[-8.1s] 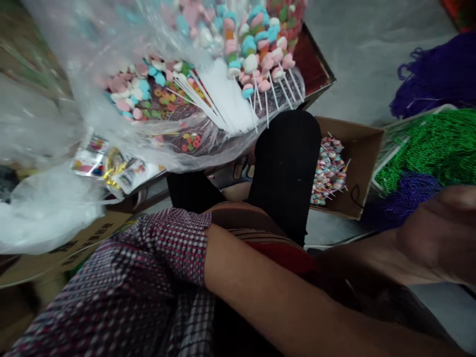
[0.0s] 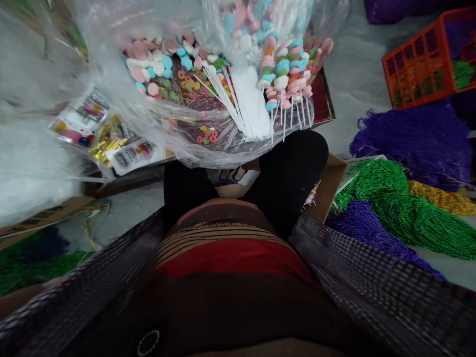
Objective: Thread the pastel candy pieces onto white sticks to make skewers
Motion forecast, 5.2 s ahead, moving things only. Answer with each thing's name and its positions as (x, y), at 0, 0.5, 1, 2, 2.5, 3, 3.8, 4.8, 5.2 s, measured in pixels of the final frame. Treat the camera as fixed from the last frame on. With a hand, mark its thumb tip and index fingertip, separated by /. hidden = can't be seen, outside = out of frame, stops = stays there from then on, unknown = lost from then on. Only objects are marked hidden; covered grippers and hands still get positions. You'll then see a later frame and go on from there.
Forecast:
white power bank: hidden hidden hidden hidden hidden (295, 199) (301, 234) (320, 253) (290, 257)

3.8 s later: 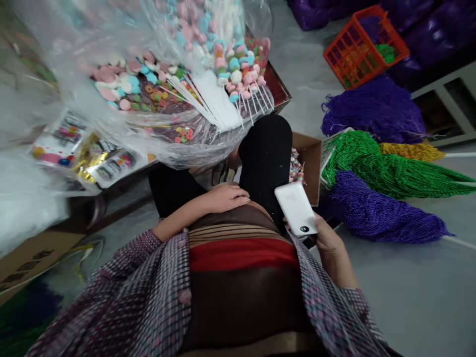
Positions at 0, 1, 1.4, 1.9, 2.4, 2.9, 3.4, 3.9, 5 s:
white power bank: (296, 208) (317, 218) (294, 234) (295, 238) (288, 242) (291, 235) (271, 226) (268, 224) (256, 210)
left hand: (248, 199)/(249, 199) (288, 270)/(284, 276) (280, 239)/(270, 230) (276, 220)/(267, 226) (258, 218)/(256, 215) (278, 207)/(277, 208) (265, 210)/(265, 210) (261, 210)/(266, 212) (246, 203)/(249, 203)
right hand: (314, 217)/(290, 209) (323, 233)/(302, 217) (301, 251)/(290, 237) (306, 255)/(293, 237) (303, 260)/(286, 242) (291, 251)/(283, 235) (264, 232)/(265, 222) (282, 216)/(273, 203) unknown

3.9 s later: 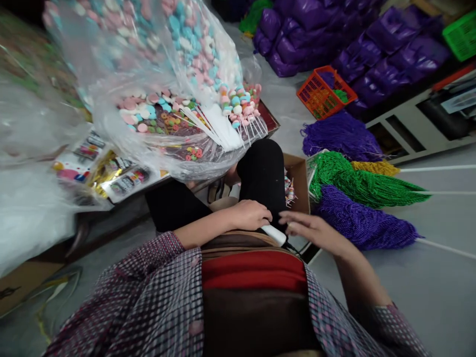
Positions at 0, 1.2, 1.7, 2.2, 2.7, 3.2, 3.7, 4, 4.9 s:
white power bank: (272, 234) (262, 220) (271, 221) (262, 209) stops
left hand: (266, 221)/(269, 223) (252, 214)/(254, 215) (264, 212)/(264, 217) (206, 192)/(213, 191) (139, 175)/(139, 177) (133, 163)/(136, 162) (178, 148)/(181, 147) (178, 135)/(181, 131) (201, 121)/(200, 132)

